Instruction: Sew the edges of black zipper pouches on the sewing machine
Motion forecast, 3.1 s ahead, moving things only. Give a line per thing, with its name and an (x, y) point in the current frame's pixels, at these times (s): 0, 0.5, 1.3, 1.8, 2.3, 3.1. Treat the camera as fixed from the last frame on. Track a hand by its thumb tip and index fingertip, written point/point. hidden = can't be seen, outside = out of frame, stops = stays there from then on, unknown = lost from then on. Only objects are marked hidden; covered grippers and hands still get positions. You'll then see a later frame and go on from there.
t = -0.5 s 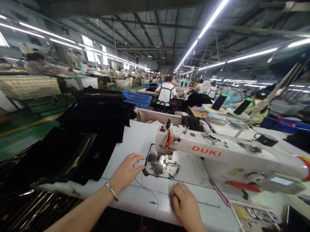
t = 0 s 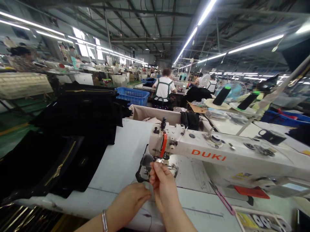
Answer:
pink thread snips: (223, 200) (223, 200) (223, 200) (223, 200) (223, 200) (214, 190)
thin black sewing thread: (151, 186) (145, 174) (152, 165) (150, 164) (157, 165) (162, 196)
left hand: (148, 196)/(149, 204) (136, 183)/(141, 182) (151, 161)/(160, 154) (144, 170)/(148, 161) (150, 174)/(158, 159) (147, 198)/(148, 208)
right hand: (156, 163)/(152, 165) (155, 157)/(153, 156) (151, 172)/(152, 185) (153, 158)/(152, 163) (159, 159)/(157, 165) (220, 196)/(216, 187)

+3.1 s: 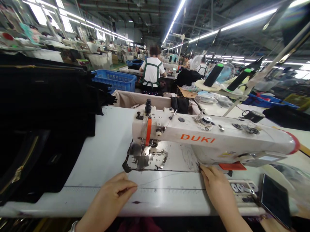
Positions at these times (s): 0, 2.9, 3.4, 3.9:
pink thread snips: (200, 168) (188, 166) stops
thin black sewing thread: (150, 182) (143, 147) stops
left hand: (135, 187)/(137, 196) (140, 147)/(141, 147) (140, 148)/(142, 149) (142, 148)/(144, 149)

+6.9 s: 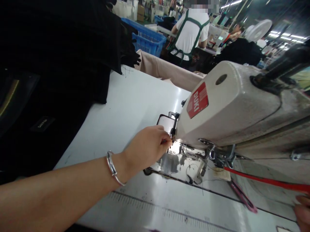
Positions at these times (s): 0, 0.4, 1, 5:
thin black sewing thread: (173, 142) (173, 142) (173, 142) (165, 143)
left hand: (167, 141)/(168, 149) (169, 140)/(168, 148) (168, 141)/(167, 149) (160, 143)/(162, 145)

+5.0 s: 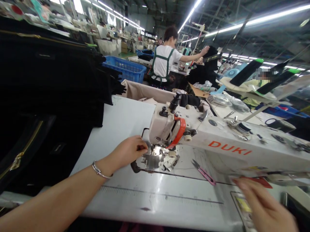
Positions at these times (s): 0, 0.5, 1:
pink thread snips: (204, 173) (181, 166) (160, 150)
thin black sewing thread: (149, 149) (144, 139) (146, 142)
left hand: (145, 149)/(147, 151) (140, 141)/(143, 140) (140, 143)/(145, 144)

